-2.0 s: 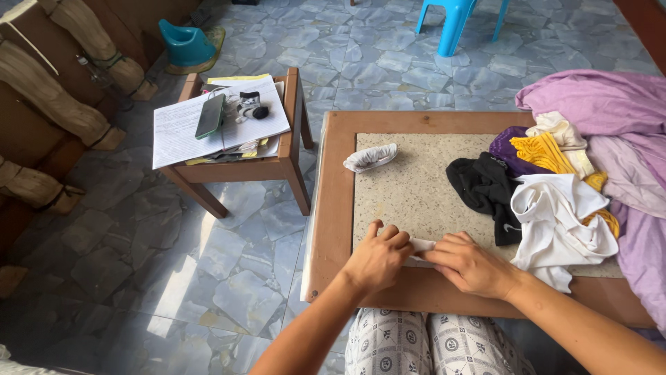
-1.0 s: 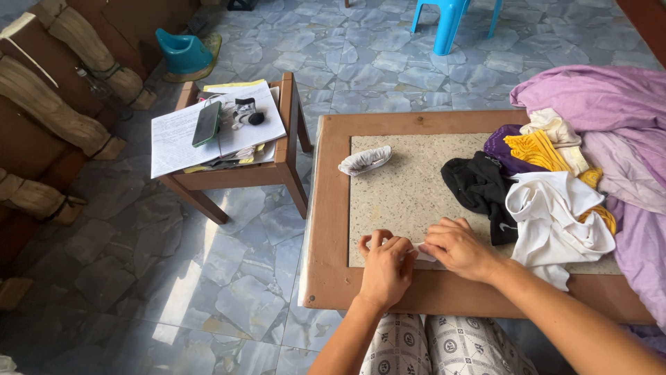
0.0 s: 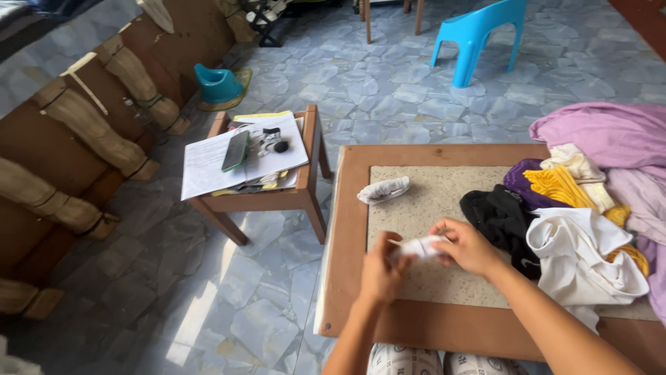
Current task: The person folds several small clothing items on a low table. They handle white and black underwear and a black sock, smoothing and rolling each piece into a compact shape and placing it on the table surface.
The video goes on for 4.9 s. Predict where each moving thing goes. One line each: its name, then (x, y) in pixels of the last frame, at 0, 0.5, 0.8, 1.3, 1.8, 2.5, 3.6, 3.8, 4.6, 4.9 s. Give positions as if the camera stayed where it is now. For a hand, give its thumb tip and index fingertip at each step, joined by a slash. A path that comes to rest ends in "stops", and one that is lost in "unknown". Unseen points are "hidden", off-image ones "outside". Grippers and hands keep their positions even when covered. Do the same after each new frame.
rolled white underwear: (423, 247) (403, 193) (404, 191) (385, 213) stops
white underwear: (581, 266) (581, 266) (581, 266) (531, 277) (472, 284) (391, 243) (415, 290) (400, 278) (413, 314) (411, 299)
left hand: (412, 257)/(404, 244) (393, 203)/(385, 192) (393, 202)/(382, 193) (466, 252)/(453, 238) (403, 332)/(399, 323) (319, 245)/(317, 247) (352, 251)/(350, 242) (318, 273)/(317, 265) (325, 281)/(323, 277) (328, 295)/(324, 290)
right hand: (431, 244)/(429, 239) (410, 195)/(414, 186) (417, 199)/(419, 180) (523, 237)/(526, 229) (560, 177)/(544, 179) (507, 174)/(501, 165) (496, 268)/(494, 253) (519, 258)/(520, 247) (511, 279)/(520, 269) (527, 259)/(536, 259)

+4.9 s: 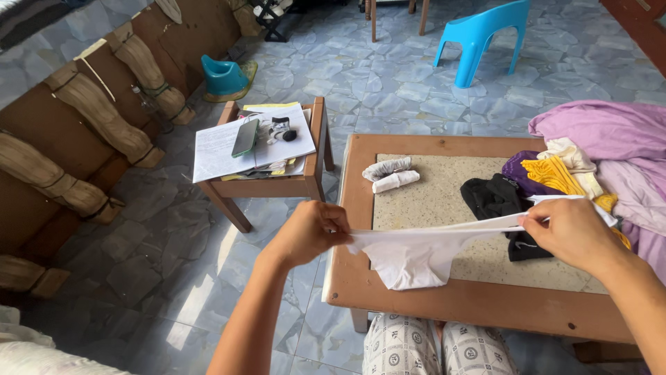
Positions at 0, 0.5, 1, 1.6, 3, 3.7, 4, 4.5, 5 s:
white underwear: (416, 254) (415, 253) (447, 261) (419, 248) (412, 247) (421, 248) stops
left hand: (346, 238)/(343, 234) (339, 230)/(336, 218) (326, 219)/(327, 213) (345, 213)/(348, 208) (385, 207)/(383, 205) (382, 256)/(376, 243) (397, 265)/(397, 252) (397, 259)/(378, 241) (408, 288)/(403, 280)
right hand: (521, 218)/(529, 219) (533, 227)/(531, 220) (559, 266)/(542, 257) (483, 211)/(480, 208) (415, 214)/(409, 211) (416, 214)/(416, 206) (419, 213)/(429, 200) (394, 202)/(393, 192) (406, 203)/(402, 191)

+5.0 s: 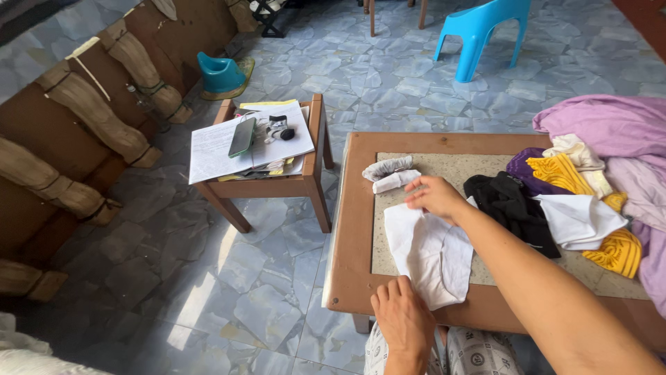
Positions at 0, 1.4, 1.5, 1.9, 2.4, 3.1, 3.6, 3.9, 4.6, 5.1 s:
white underwear: (430, 253) (444, 251) (444, 254) (444, 253) (427, 272) (434, 261) (427, 258) stops
left hand: (415, 296)/(409, 287) (432, 267)/(421, 232) (438, 251)/(427, 217) (434, 258)/(423, 226) (388, 278)/(385, 255) (417, 329)/(410, 294) (426, 325)/(433, 304) (418, 304)/(427, 292) (419, 299)/(421, 291) (414, 285)/(415, 283)
right hand: (411, 204)/(407, 192) (467, 201)/(480, 194) (467, 208)/(482, 201) (467, 199)/(473, 197) (398, 228)/(409, 223) (479, 265)/(482, 263) (463, 323)/(452, 305) (460, 299)/(456, 292) (460, 289)/(459, 287) (461, 289)/(453, 285)

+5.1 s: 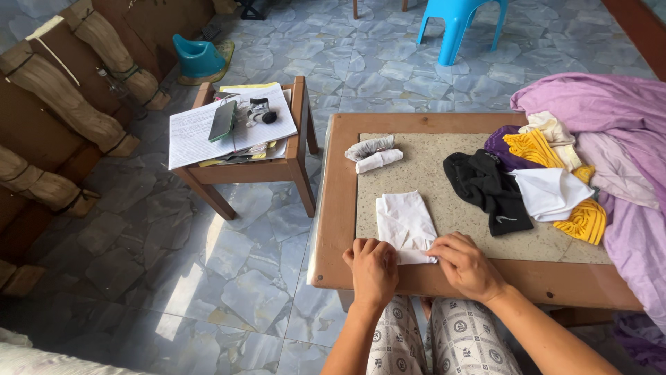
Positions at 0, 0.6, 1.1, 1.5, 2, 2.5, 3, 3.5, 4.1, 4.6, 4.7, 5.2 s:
white underwear: (406, 226) (405, 221) (402, 220) (399, 216) (402, 214) (399, 210) (398, 206) (401, 208) (391, 202) stops
left hand: (393, 254)/(394, 253) (388, 251)/(385, 249) (397, 257)/(398, 249) (386, 237)/(385, 237) (398, 251)/(400, 240) (395, 235)/(397, 226) (402, 237)/(404, 224) (408, 231)/(405, 225) (398, 218)/(390, 215) (388, 211)/(379, 201) (385, 209)/(384, 203) (384, 215)/(388, 207)
right hand: (437, 256)/(429, 253) (430, 242)/(429, 237) (426, 256)/(422, 243) (422, 232)/(419, 227) (420, 244)/(413, 235) (415, 228)/(413, 218) (415, 221)/(420, 216) (400, 206)/(399, 194) (405, 210)/(403, 202) (409, 215)/(394, 209) (404, 217)/(396, 212) (399, 224)/(396, 218)

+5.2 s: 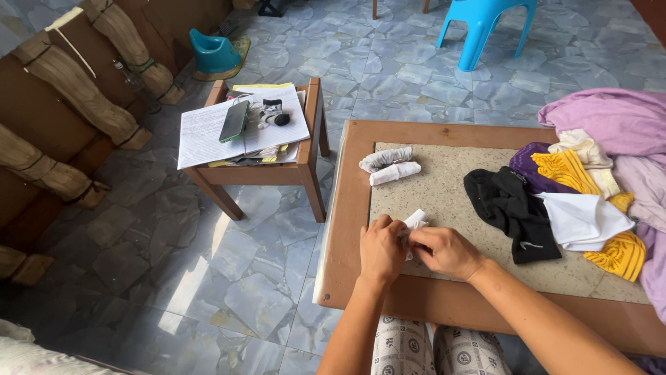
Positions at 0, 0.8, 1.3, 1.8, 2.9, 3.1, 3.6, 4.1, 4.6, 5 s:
white underwear: (410, 228) (404, 231) (404, 233) (406, 250) (431, 270) (426, 272) (423, 289) (436, 292) (440, 277) (420, 262)
left hand: (399, 238)/(405, 229) (396, 244)/(402, 242) (400, 249)/(404, 247) (405, 273)/(403, 259) (406, 268)/(409, 276) (403, 264)/(403, 276) (412, 273)/(389, 283) (429, 285)/(401, 283) (433, 282)/(416, 275) (409, 278)/(406, 271)
right hand: (416, 249)/(413, 242) (415, 257)/(413, 250) (412, 257)/(411, 248) (410, 262)/(412, 259) (447, 256)/(439, 252) (450, 263)/(447, 267) (449, 318)/(459, 315) (461, 327)/(425, 276) (460, 287)/(450, 282) (431, 280)/(430, 279)

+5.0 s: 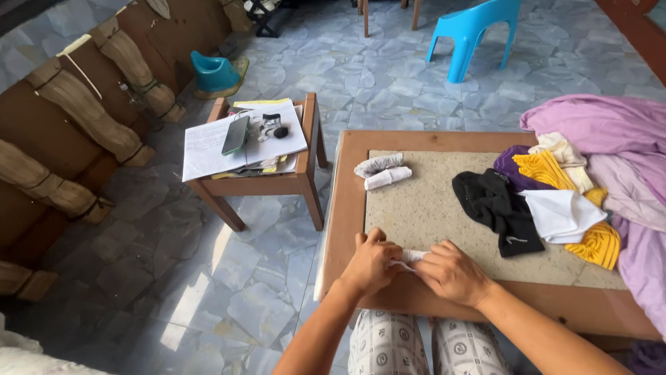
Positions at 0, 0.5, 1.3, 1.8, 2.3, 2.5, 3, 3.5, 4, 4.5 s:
white underwear: (410, 258) (412, 259) (411, 255) (425, 251) (425, 251) (425, 251) (425, 252) (415, 244) (405, 208) (406, 177)
left hand: (400, 273)/(397, 267) (406, 264)/(405, 260) (392, 256)/(400, 250) (417, 260)/(424, 247) (415, 260)/(417, 250) (413, 258)/(415, 247) (418, 247)/(412, 243) (403, 228)/(398, 229) (401, 218)/(396, 202) (394, 187)/(390, 175)
right hand: (420, 274)/(420, 273) (419, 259)/(425, 264) (420, 258)/(418, 252) (425, 254)/(425, 246) (426, 250)/(427, 246) (427, 251)/(428, 249) (428, 247)/(433, 247) (424, 250)/(418, 235) (421, 204)/(416, 204) (417, 177)/(421, 166)

